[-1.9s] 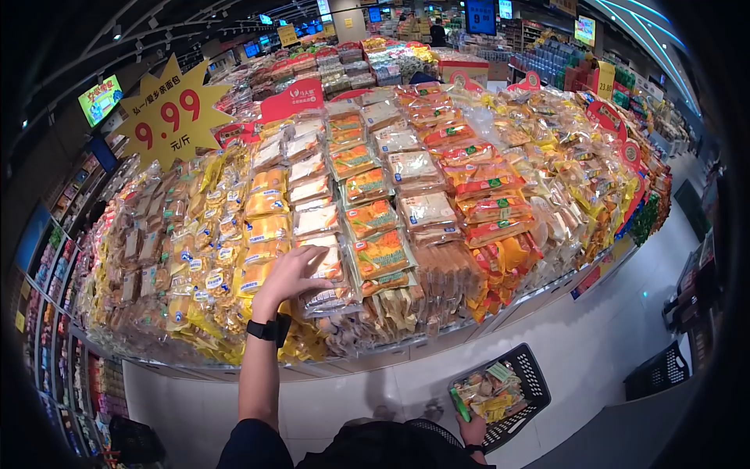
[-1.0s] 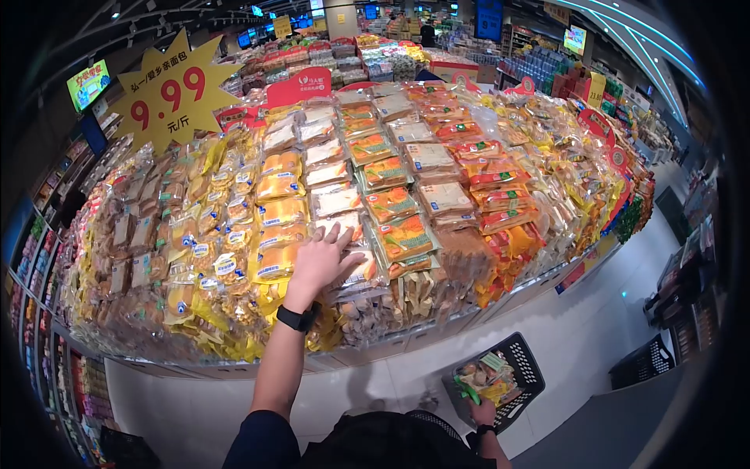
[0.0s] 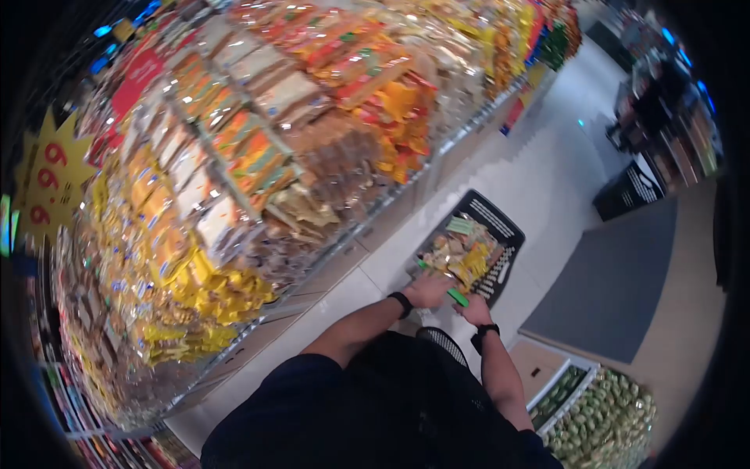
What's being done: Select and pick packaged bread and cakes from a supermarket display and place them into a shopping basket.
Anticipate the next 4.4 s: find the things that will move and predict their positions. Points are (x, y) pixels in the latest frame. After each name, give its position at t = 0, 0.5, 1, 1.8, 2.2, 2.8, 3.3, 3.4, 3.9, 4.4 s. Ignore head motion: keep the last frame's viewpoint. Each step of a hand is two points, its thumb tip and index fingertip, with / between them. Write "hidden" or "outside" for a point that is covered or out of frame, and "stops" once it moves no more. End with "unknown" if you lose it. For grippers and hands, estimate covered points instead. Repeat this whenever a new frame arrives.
black shopping basket with green handle: (469, 250) (483, 221) (483, 215) (476, 191) (482, 184) (471, 197) (469, 199) (469, 200) (471, 195) (491, 172)
sliced bread pack with blue label: hidden (484, 229) (484, 229) (484, 229) (484, 229) (484, 229) (485, 226) (485, 229) (482, 226) (473, 201)
left hand: (429, 288)/(441, 274) (455, 269)/(449, 266) (462, 263)/(457, 259) (464, 254)/(457, 250) (474, 243)/(460, 238) (465, 229)/(460, 225) (467, 227)/(460, 222) (467, 226)/(461, 222) (468, 223)/(463, 219) (481, 213)/(474, 213)
right hand: (445, 296)/(450, 292) (460, 279)/(464, 275) (470, 272)/(475, 270) (486, 214)/(483, 219) (471, 226)/(469, 233) (467, 223)/(468, 226) (482, 206)/(491, 209) (480, 210)/(491, 213) (486, 209)/(485, 210) (506, 177)/(502, 179)

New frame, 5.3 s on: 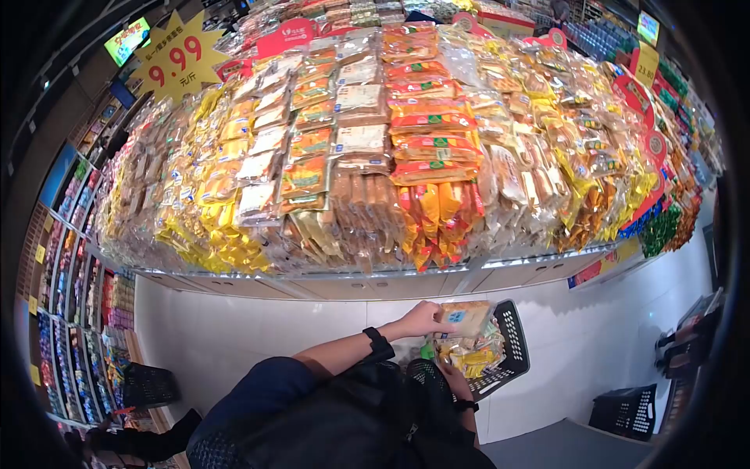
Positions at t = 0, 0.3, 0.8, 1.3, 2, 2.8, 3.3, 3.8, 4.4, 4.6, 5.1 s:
black shopping basket with green handle: (483, 352) (471, 353) (441, 360) (408, 369) (363, 374) (286, 367) (275, 366) (285, 368) (271, 356) stops
sliced bread pack with blue label: (464, 318) (427, 311) (376, 329) (320, 310) (238, 330) (153, 250) (137, 197) (138, 197) (135, 200) (133, 202) (139, 200)
left hand: (454, 326)/(436, 323) (400, 312)/(392, 305) (321, 312)/(333, 297) (261, 289)/(276, 282) (187, 310)/(197, 312) (121, 241)/(121, 232) (120, 204)/(113, 195) (127, 214)/(124, 204) (115, 214)/(115, 208) (110, 212)/(109, 206) (115, 212)/(117, 208)
right hand: (439, 361)/(437, 362) (412, 364)/(422, 369) (380, 369)/(391, 374) (331, 368)/(344, 373) (289, 375)/(294, 389) (227, 353)/(226, 363) (214, 352)/(213, 363) (226, 353)/(222, 364) (181, 301)/(186, 303) (124, 236)/(125, 234) (112, 216)/(115, 209)

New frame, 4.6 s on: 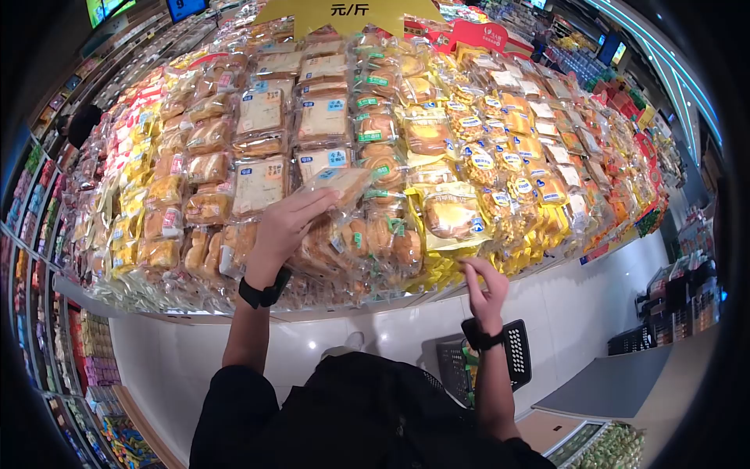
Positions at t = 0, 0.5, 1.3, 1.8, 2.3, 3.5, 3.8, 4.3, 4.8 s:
black shopping basket with green handle: (483, 363) (483, 363) (483, 363) (483, 363) (490, 363) (518, 348) (526, 341) (540, 331) (556, 326)
sliced bread pack with blue label: (336, 190) (331, 187) (325, 175) (326, 175) (326, 175) hidden hidden hidden hidden
left hand: (317, 208)/(335, 191) (286, 212)/(293, 200) (299, 210)/(296, 204) (319, 242)/(315, 237) (466, 350)/(453, 345) (516, 371)/(514, 362) (531, 360)/(526, 353) (560, 344)/(546, 340) (575, 339)/(564, 332)
right hand: (467, 264)/(467, 257) (320, 222)/(323, 203) (309, 217)/(315, 195) (398, 250)/(400, 236) (500, 376)/(499, 381) (532, 369)/(524, 374) (539, 358)/(531, 366) (552, 349)/(546, 354) (574, 338)/(569, 343)

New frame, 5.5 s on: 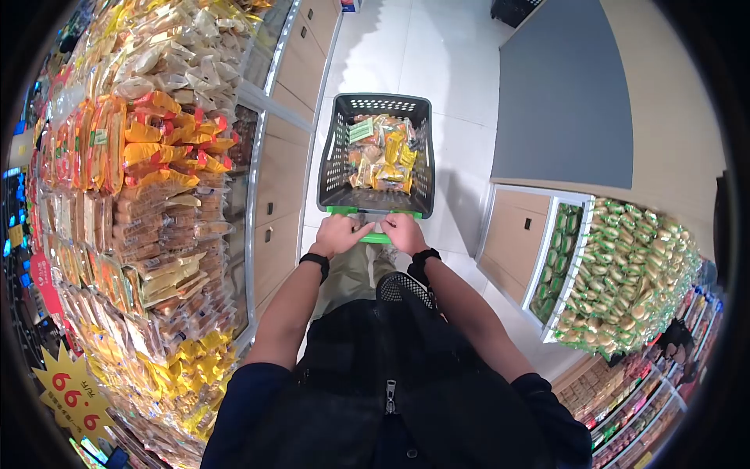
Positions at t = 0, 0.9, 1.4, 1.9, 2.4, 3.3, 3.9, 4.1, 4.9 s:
black shopping basket with green handle: (377, 157) (357, 99) (370, 114) (374, 113) (367, 67) (366, 131) (343, 227) (349, 254) (341, 347)
yellow cake pack with blue lettering: hidden (361, 113) (377, 130) (377, 120) (350, 51) (259, 182) (239, 330) (244, 349) (270, 431)
left hand: (372, 224)/(351, 234) (360, 171)/(344, 183) (349, 163)/(345, 164) (350, 155)/(344, 155) (349, 116)/(347, 133) (256, 200)/(249, 182) (240, 341)/(231, 327) (244, 359)/(233, 348) (265, 438)/(249, 428)
right hand: (381, 219)/(388, 225) (388, 137)/(387, 144) (384, 132)/(387, 128) (377, 129)/(385, 125) (347, 59)/(346, 52) (355, 203)/(360, 186) (349, 260)/(356, 245) (344, 283)/(352, 270) (339, 356)/(345, 346)

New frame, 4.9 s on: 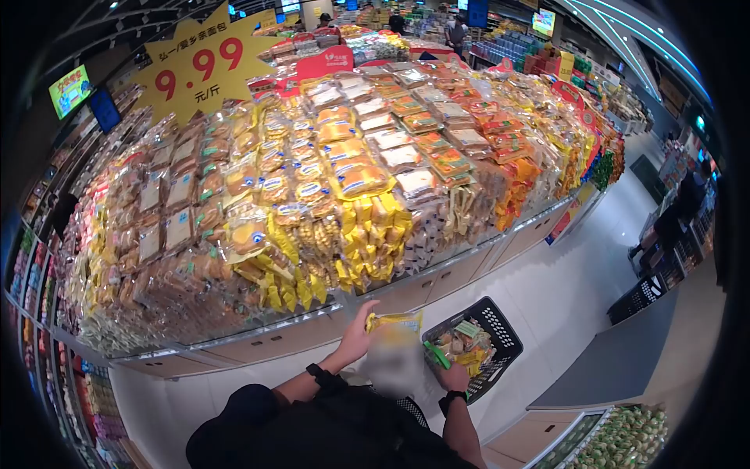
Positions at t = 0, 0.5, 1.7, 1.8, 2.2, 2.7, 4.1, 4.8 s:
black shopping basket with green handle: (472, 349) (392, 371) (274, 413) (264, 413) (219, 403) (200, 406) (98, 376) (180, 393)
yellow cake pack with blue lettering: (396, 325) (290, 331) (191, 376) (178, 374) (131, 363) (75, 322) (73, 264) (63, 266)
left hand: (387, 321)/(379, 300) (280, 312)/(286, 305) (177, 356)/(186, 354) (164, 354)/(174, 354) (126, 347)/(133, 348) (67, 310)/(72, 309) (70, 272)/(68, 268) (83, 326)/(81, 323)
right hand: (441, 364)/(449, 363) (371, 383)/(382, 386) (254, 409)/(266, 413) (246, 410)/(257, 413) (207, 404)/(216, 410) (188, 396)/(198, 402) (94, 331)/(95, 328) (182, 402)/(190, 409)

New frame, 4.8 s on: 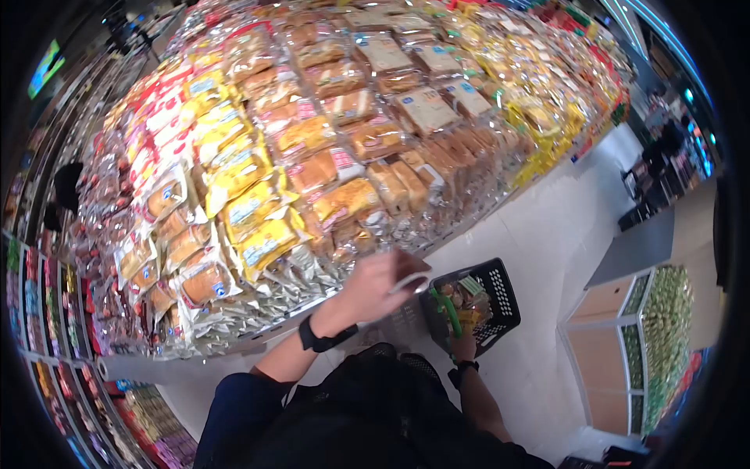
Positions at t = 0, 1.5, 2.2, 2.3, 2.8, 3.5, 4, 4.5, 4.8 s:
black shopping basket with green handle: (472, 308) (568, 248) (584, 214) (587, 212) (607, 203) (613, 186) (604, 178) (591, 190) (587, 194)
left hand: (413, 278)/(424, 267) (541, 274)/(540, 269) (569, 234)/(568, 233) (573, 231)/(572, 230) (593, 218)/(591, 216) (603, 201)/(601, 199) (603, 194)/(601, 193) (603, 191)/(602, 189) (605, 190)/(605, 186)
right hand: (451, 329)/(459, 331) (539, 279)/(538, 280) (574, 242)/(574, 244) (576, 239)/(577, 242) (597, 224)/(596, 227) (607, 205)/(606, 208) (608, 192)/(607, 197) (579, 211)/(578, 211) (579, 213)/(578, 211)

